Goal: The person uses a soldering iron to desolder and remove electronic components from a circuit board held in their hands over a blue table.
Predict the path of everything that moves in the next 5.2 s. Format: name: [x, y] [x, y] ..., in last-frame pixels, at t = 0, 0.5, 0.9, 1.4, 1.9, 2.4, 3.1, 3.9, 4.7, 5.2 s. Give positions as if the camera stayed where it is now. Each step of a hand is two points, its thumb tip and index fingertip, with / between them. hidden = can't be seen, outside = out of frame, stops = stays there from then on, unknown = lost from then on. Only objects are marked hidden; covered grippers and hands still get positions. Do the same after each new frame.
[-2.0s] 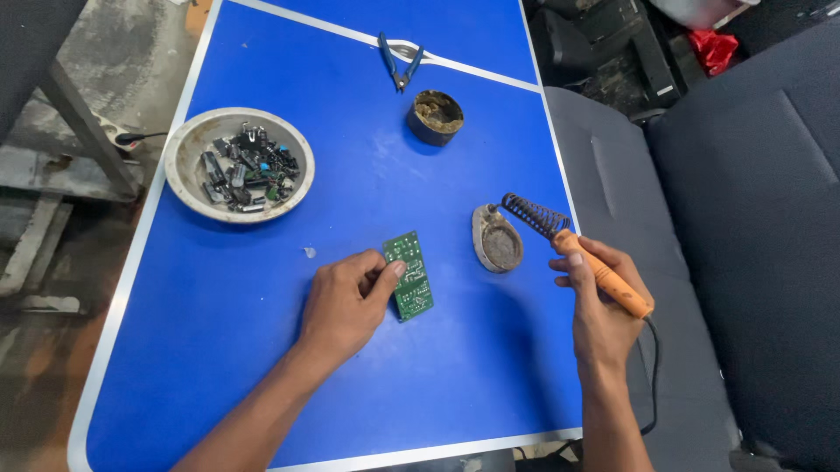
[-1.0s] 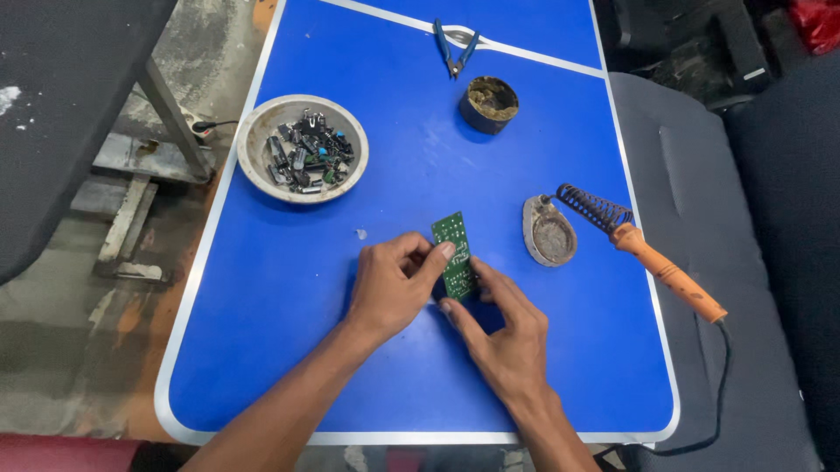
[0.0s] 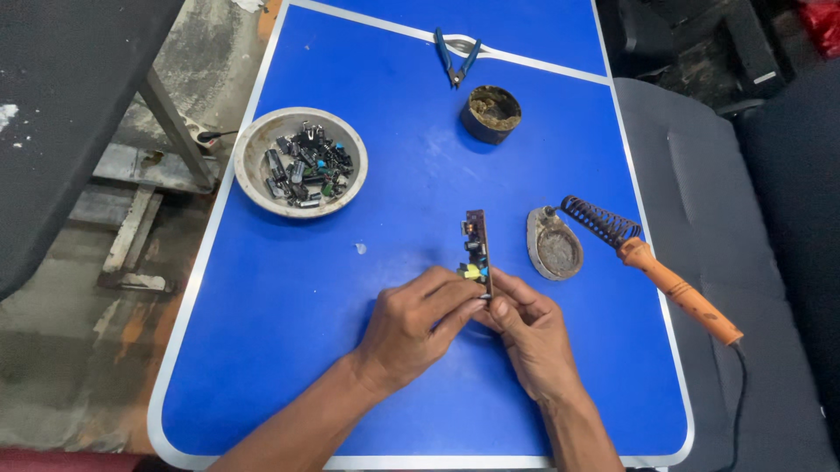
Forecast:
green circuit board: [478, 254] [475, 252] [474, 252] [476, 253] [487, 254] [490, 254] [504, 265] [495, 265] [481, 227] [476, 228]
left hand: [478, 299]/[483, 292] [472, 292]/[476, 293] [470, 292]/[474, 292] [470, 297]/[475, 292] [469, 294]/[476, 288] [466, 293]/[476, 288] [471, 299]/[479, 290] [467, 293]/[472, 303] [454, 251]/[452, 260] [451, 252]/[449, 258]
right hand: [495, 304]/[482, 269] [488, 299]/[482, 269] [486, 299]/[479, 269] [486, 301]/[483, 270] [478, 308]/[501, 270] [475, 310]/[510, 274] [500, 298]/[504, 267] [493, 297]/[502, 262] [476, 259]/[492, 229] [470, 258]/[484, 228]

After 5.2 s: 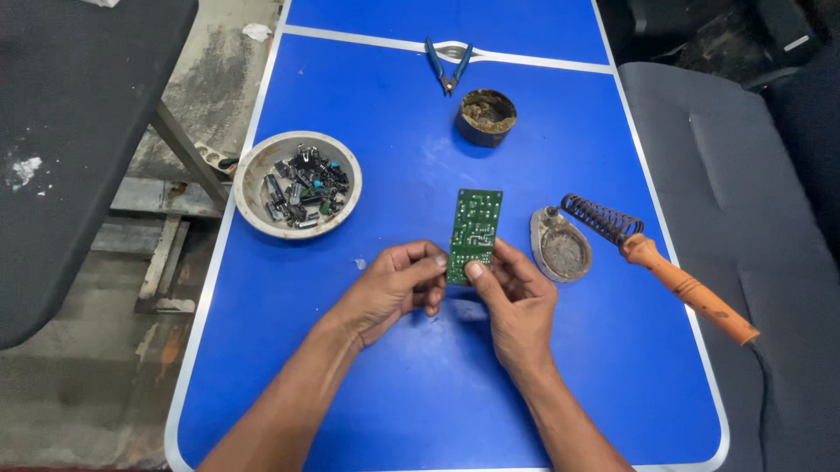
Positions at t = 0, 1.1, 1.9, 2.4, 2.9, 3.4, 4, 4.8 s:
green circuit board: [474, 236] [481, 229] [480, 233] [482, 234] [482, 234] [484, 235] [483, 235] [455, 255]
left hand: [450, 262]/[448, 269] [454, 267]/[462, 253] [452, 268]/[459, 256] [455, 267]/[462, 259] [455, 267]/[464, 257] [455, 267]/[466, 257] [455, 268]/[465, 259] [436, 240]/[437, 236]

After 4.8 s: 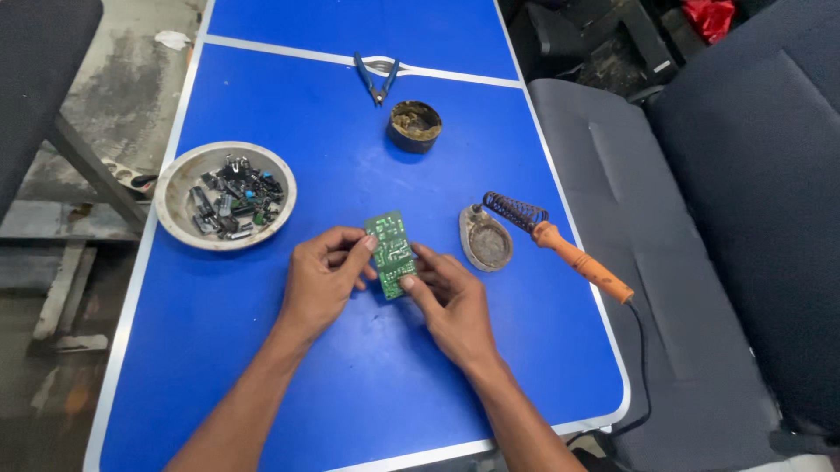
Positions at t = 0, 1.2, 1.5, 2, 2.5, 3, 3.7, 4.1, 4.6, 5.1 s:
orange-handled soldering iron: [551, 239] [617, 318] [511, 355] [477, 343] [476, 341] [472, 339] [469, 339] [467, 342] [451, 350] [444, 354]
left hand: [372, 241]/[373, 238] [381, 248]/[379, 252] stops
right hand: [401, 279]/[414, 243] [642, 350]/[606, 311] [519, 361]/[528, 356] [485, 351]/[492, 339] [484, 349]/[491, 338] [479, 346]/[486, 334] [476, 345]/[481, 332] [473, 346]/[480, 333] [454, 367]/[458, 351] [439, 374]/[442, 357]

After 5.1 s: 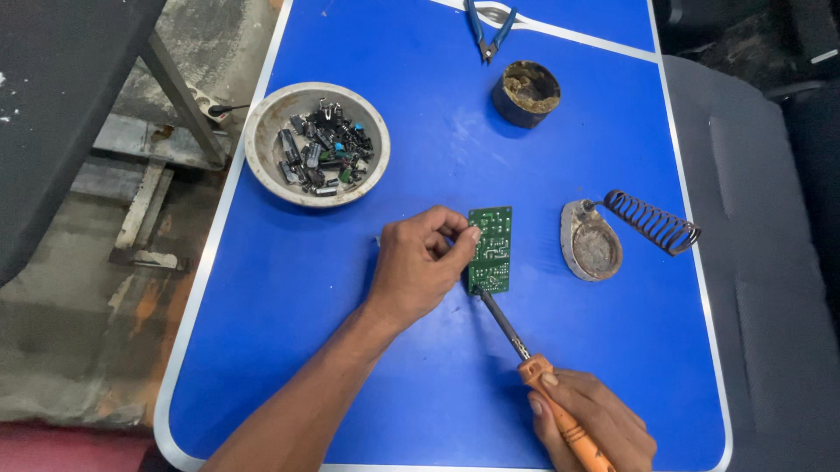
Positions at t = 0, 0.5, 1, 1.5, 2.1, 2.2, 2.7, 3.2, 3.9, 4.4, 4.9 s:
orange-handled soldering iron: [537, 372] [538, 373] [536, 373] [536, 374] [536, 373] [536, 374] [537, 373] [537, 374] [548, 369] stops
right hand: [529, 395]/[538, 378] [532, 395]/[538, 376] [528, 396]/[535, 377] [528, 395]/[535, 378] [532, 394]/[536, 378] [532, 394]/[537, 377] [530, 395]/[536, 378] [532, 395]/[538, 378] [549, 388]/[559, 372] [564, 386]/[573, 367] [559, 384]/[573, 368]

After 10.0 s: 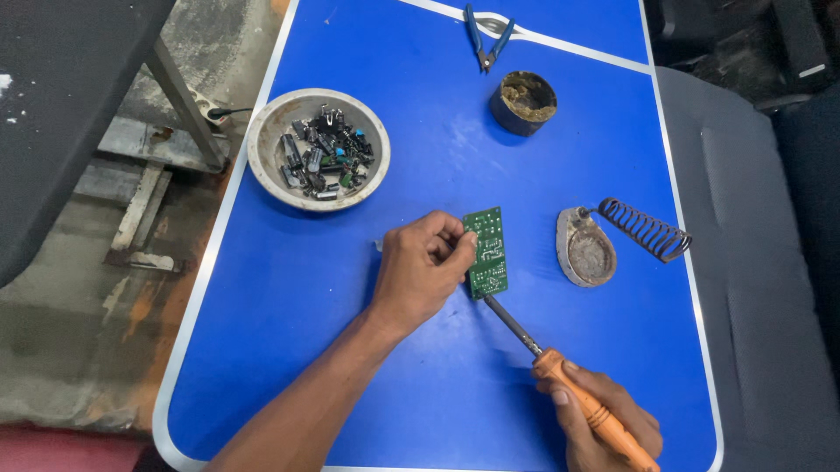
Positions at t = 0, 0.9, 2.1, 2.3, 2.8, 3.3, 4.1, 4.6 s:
orange-handled soldering iron: [549, 366] [532, 377] [538, 375] stops
right hand: [556, 384]/[568, 366] [526, 402]/[530, 383] [533, 397]/[543, 377] [535, 398]/[543, 381] [533, 400]/[540, 382] [537, 390]/[542, 371] [541, 396]/[551, 379] [544, 394]/[552, 377]

